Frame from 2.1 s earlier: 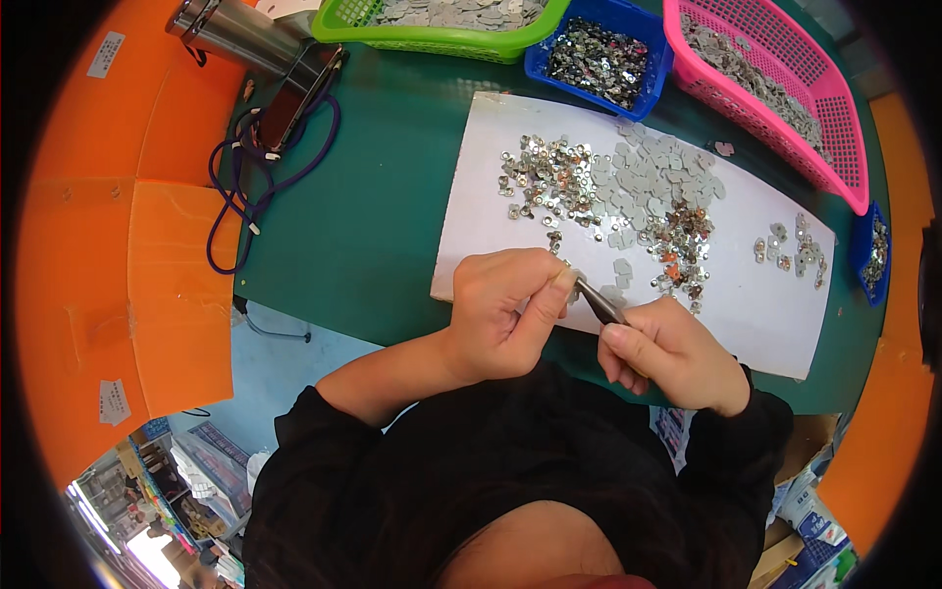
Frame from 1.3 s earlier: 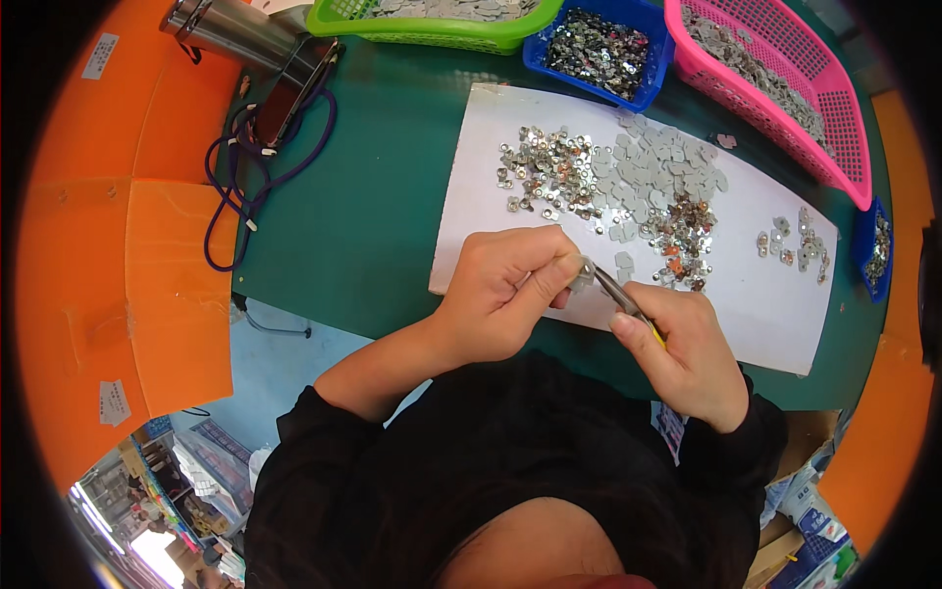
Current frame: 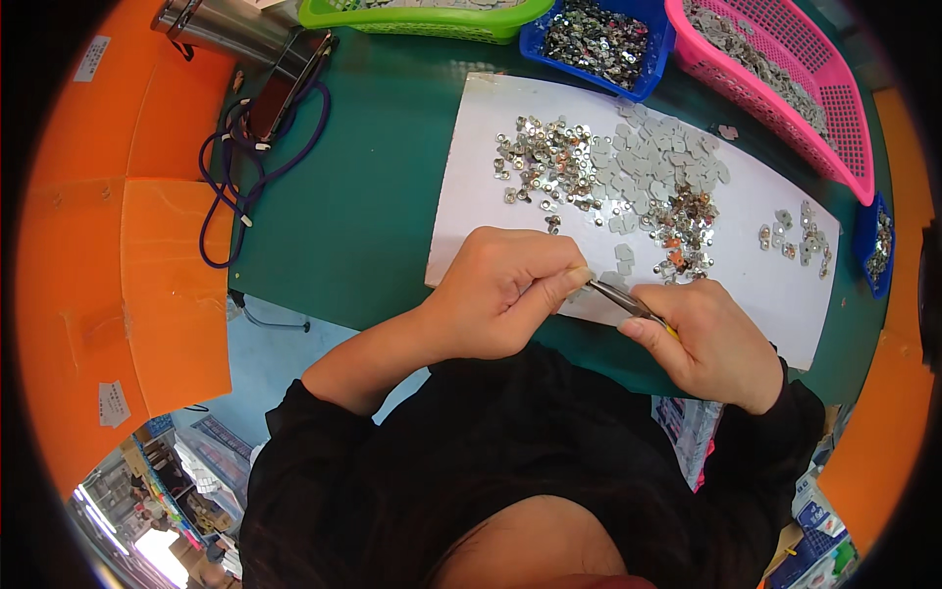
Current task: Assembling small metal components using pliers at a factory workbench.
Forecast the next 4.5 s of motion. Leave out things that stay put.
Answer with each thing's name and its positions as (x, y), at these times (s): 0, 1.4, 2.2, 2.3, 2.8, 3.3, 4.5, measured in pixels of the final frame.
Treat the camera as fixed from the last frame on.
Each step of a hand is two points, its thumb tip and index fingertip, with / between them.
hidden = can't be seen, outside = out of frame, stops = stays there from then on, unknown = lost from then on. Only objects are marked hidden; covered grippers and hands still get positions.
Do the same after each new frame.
yellow-handled needle-nose pliers: (634, 306) (629, 322) (623, 343) (632, 329) (577, 225) (678, 253) (701, 295)
flat grey plate: (580, 284) (563, 317) (482, 205) (491, 206) (484, 200) (594, 237) (606, 266)
small shiny metal clip: hidden hidden hidden hidden hidden (613, 230) (614, 254)
left hand: (571, 273)/(563, 292) (542, 311)/(539, 310) (458, 193)/(482, 215) (466, 193)/(490, 216) (468, 195)/(494, 207) (561, 219)/(593, 251) (584, 267)/(587, 240)
right hand: (630, 328)/(655, 329) (648, 327)/(667, 309) (617, 336)/(619, 319) (631, 319)/(627, 304) (577, 233)/(581, 209) (615, 238)/(629, 233) (628, 301)/(640, 283)

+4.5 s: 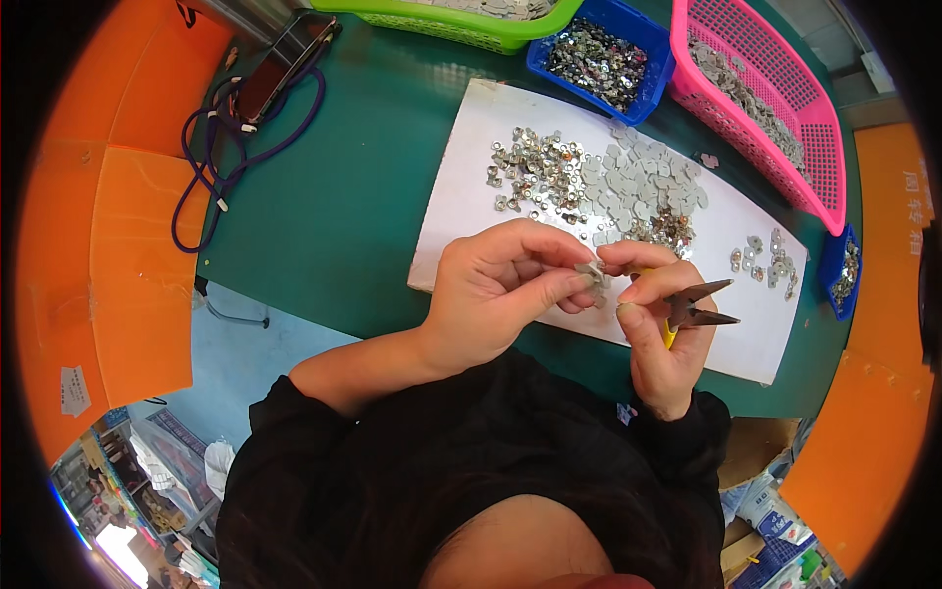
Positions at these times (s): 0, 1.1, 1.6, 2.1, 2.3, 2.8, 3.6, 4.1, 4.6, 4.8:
yellow-handled needle-nose pliers: (680, 308) (687, 325) (699, 306) (694, 309) (674, 304) (658, 309) (611, 322) (608, 318) (631, 294) (613, 297)
flat grey plate: (592, 277) (630, 286) (634, 288) (636, 285) (625, 270) (599, 261) (566, 283) (563, 281) (564, 263) (566, 261)
small shiny metal clip: (601, 267) (641, 276) (638, 272) (637, 269) (629, 261) (606, 253) (571, 281) (567, 281) (577, 276) (579, 271)
left hand: (570, 277)/(575, 251) (601, 274)/(625, 264) (606, 278)/(608, 280) (615, 277)/(614, 289) (604, 272)/(601, 272) (580, 263)/(571, 236) (542, 277)/(554, 281) (544, 281)/(531, 282) (552, 267)/(517, 282) (554, 267)/(520, 284)
right hand: (611, 311)/(624, 295) (628, 282)/(652, 281) (637, 280)/(657, 280) (637, 279)/(654, 278) (629, 284)/(642, 276) (612, 296)/(627, 269) (630, 303)/(609, 375) (617, 325)/(619, 341) (631, 313)/(633, 310) (612, 310)/(621, 306)

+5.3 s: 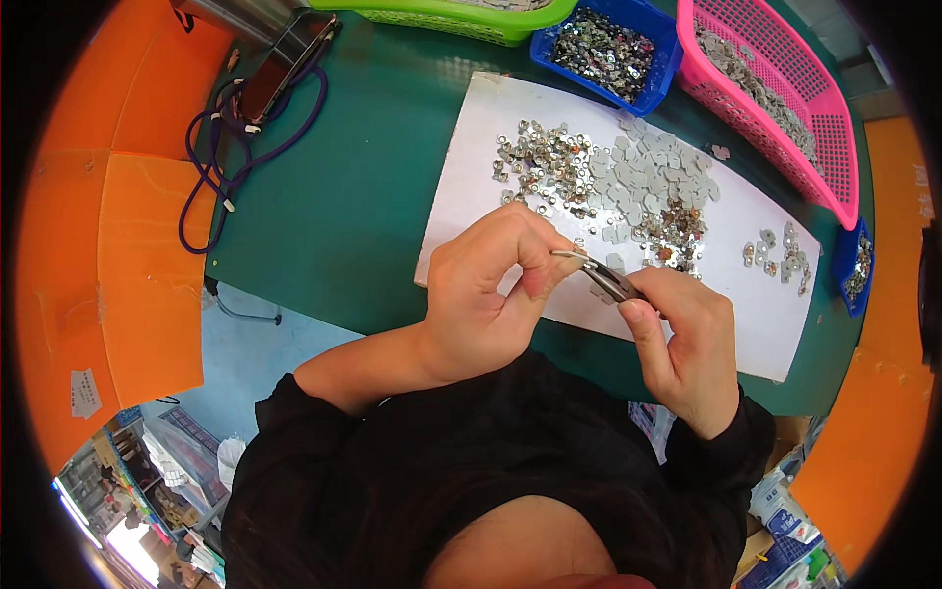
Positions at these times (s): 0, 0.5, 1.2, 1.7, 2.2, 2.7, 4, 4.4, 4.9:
yellow-handled needle-nose pliers: (623, 290) (621, 290) (617, 293) (624, 293) (781, 274) (686, 270) (697, 279) (677, 336) (691, 320)
flat grey plate: (570, 255) (565, 253) (569, 255) (580, 256) (776, 239) stops
flat grey plate: hidden hidden hidden hidden (604, 287) (604, 287) (604, 287) (629, 271) (611, 283)
left hand: (564, 263)/(529, 281) (561, 261)/(524, 284) (560, 262)/(524, 291) (574, 269)/(542, 272) (528, 200)/(526, 182) (583, 244)/(587, 226) (604, 278)/(624, 236) (611, 282)/(620, 260) (598, 286)/(612, 269)
right hand: (622, 301)/(637, 302) (619, 306)/(635, 308) (616, 306)/(635, 314) (620, 307)/(637, 309) (778, 281)/(776, 290) (669, 271)/(683, 253) (686, 265)/(687, 252) (674, 336)/(678, 314) (677, 312)/(686, 300)

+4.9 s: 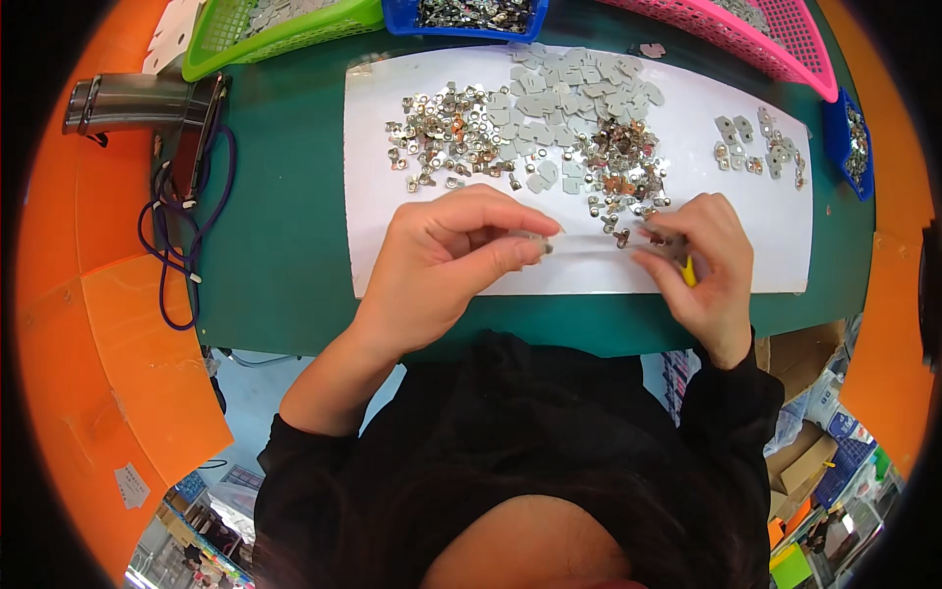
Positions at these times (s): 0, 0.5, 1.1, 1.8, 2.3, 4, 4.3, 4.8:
yellow-handled needle-nose pliers: (674, 250) (669, 243) (623, 253) (642, 251) (623, 249) (582, 286) (571, 271) (595, 276)
flat grey plate: (536, 243) (562, 246) (553, 270) (544, 255) (543, 259) (514, 261) (503, 249) (509, 246)
small shiny metal clip: (642, 243) (618, 236) (569, 261) (555, 252) (554, 255) (528, 254) (514, 236) (522, 234)
left hand: (536, 247)/(547, 222) (557, 261)/(555, 211) (545, 275)/(547, 196) (512, 258)/(535, 227) (506, 255)/(529, 231) (509, 254)/(510, 262) (496, 239)/(500, 256) (499, 232)/(503, 253)
right hand: (656, 245)/(661, 229) (629, 240)/(633, 224) (620, 257)/(606, 230) (605, 284)/(625, 223) (606, 273)/(622, 206) (588, 267)/(605, 343) (565, 287)/(596, 291) (601, 276)/(613, 295)

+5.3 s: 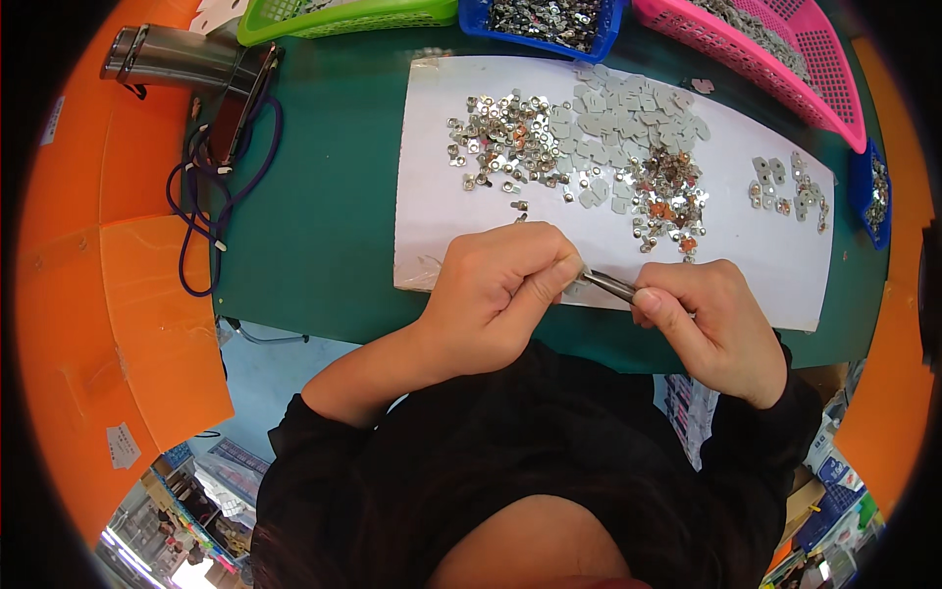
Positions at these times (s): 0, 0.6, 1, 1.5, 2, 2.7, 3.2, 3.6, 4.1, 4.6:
yellow-handled needle-nose pliers: (629, 294) (628, 299) (623, 294) (593, 319) (548, 234) (603, 259) (599, 334) (691, 313) (657, 321) (695, 312)
flat grey plate: (575, 280) (574, 286) (570, 278) (526, 322) (423, 210) (475, 223) (504, 206) (595, 237) (609, 254) (617, 276)
small shiny metal clip: (584, 271) (586, 276) (579, 268) (506, 231) (427, 194) (481, 208) hidden hidden hidden hidden
small shiny metal clip: hidden hidden hidden hidden hidden hidden (583, 296) (650, 265) (627, 263) (630, 281)
left hand: (561, 261)/(555, 281) (564, 266)/(559, 287) (562, 263)/(561, 281) (512, 312)/(510, 317) (399, 197)/(427, 219) (446, 204)/(473, 229) (465, 187)/(504, 212) (564, 215)/(597, 252) (582, 230)/(600, 275) (596, 255)/(617, 289)
right hand: (639, 294)/(652, 313) (638, 297)/(654, 327) (630, 302)/(651, 323) (602, 331)/(628, 323) (561, 246)/(547, 217) (624, 256)/(610, 234) (608, 314)/(596, 290) (636, 270)/(656, 263) (621, 271)/(642, 262) (606, 286)/(632, 271)

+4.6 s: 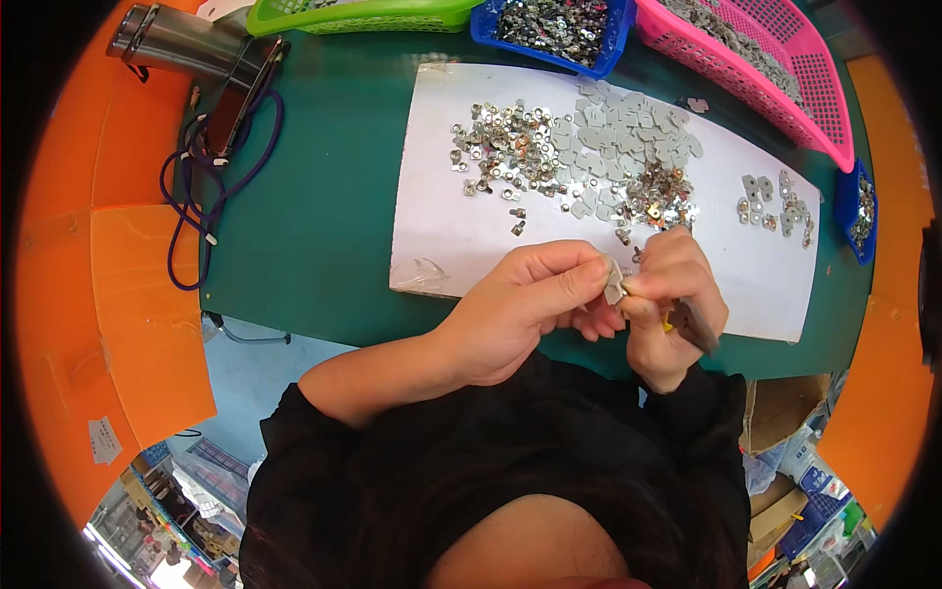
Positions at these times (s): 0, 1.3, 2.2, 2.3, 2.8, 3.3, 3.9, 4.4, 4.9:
yellow-handled needle-nose pliers: (686, 318) (620, 269) (612, 281) (617, 281) (614, 274) (613, 310) (602, 310) (598, 291) (608, 277)
flat grey plate: (612, 283) (549, 243) (539, 266) (546, 268) (546, 266) (538, 272) (543, 292) (534, 263) (552, 237)
small shiny metal clip: (624, 287) (565, 241) (557, 261) (562, 262) (560, 261) (554, 273) (555, 289) (547, 267) (564, 243)
left hand: (593, 261)/(611, 295) (534, 242)/(556, 232) (546, 263)/(550, 248) (550, 266)/(554, 250) (543, 266)/(548, 239) (533, 265)/(548, 257) (535, 278)/(553, 273) (529, 257)/(530, 259) (546, 235)/(553, 255)
right hand: (601, 292)/(626, 278) (606, 282)/(628, 236) (603, 289)/(627, 246) (605, 289)/(630, 244) (609, 289)/(633, 249) (609, 322)/(599, 327) (610, 316)/(595, 353) (589, 312)/(610, 304) (599, 295)/(609, 299)

